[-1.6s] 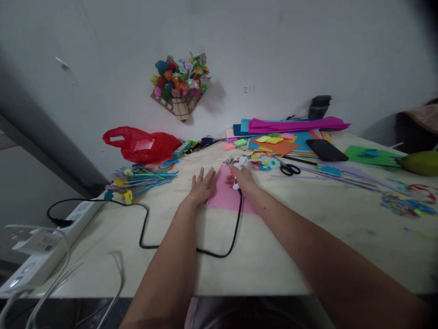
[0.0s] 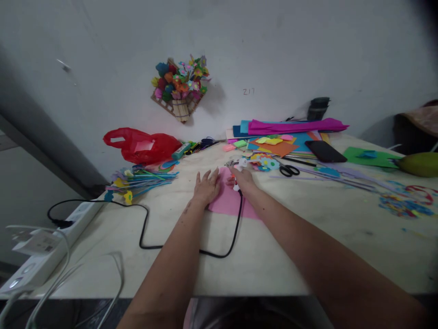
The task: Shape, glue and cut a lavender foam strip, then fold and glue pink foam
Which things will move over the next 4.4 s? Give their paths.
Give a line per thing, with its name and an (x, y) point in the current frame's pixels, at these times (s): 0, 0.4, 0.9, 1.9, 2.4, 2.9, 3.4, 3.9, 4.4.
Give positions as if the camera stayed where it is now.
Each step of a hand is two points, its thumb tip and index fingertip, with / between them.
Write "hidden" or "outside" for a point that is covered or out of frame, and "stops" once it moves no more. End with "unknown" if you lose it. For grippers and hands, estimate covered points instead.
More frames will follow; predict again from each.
white hot glue gun with black cord: (240, 168) (240, 169) (240, 168) (240, 166) (239, 164) (230, 162) (197, 169) stops
left hand: (220, 182)/(221, 170) (222, 183)/(223, 171) (222, 180)/(221, 168) (217, 174)/(217, 178) (234, 180)/(233, 174) (229, 174)/(226, 173) (200, 174)/(195, 177) (198, 177)/(192, 174) (215, 169)/(214, 175)
right hand: (229, 167)/(230, 171) (229, 167)/(230, 172) (229, 167)/(230, 172) (230, 163)/(230, 168) (238, 154)/(232, 162) (230, 157)/(225, 164) (218, 180)/(220, 178) (218, 186)/(220, 183) (222, 174)/(222, 172)

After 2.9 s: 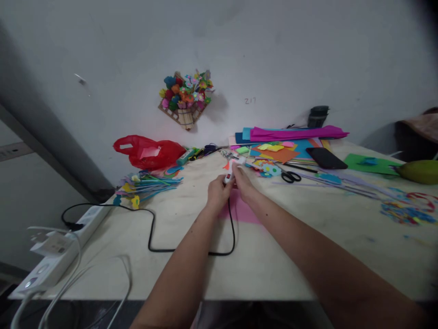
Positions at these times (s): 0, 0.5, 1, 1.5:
white hot glue gun with black cord: (233, 168) (201, 174) stops
left hand: (232, 180)/(230, 179) (204, 180)/(200, 182) (202, 182)/(196, 179) (219, 175)/(218, 180)
right hand: (233, 163)/(228, 170) (221, 185)/(223, 184) (221, 191)/(223, 188) (226, 180)/(225, 178)

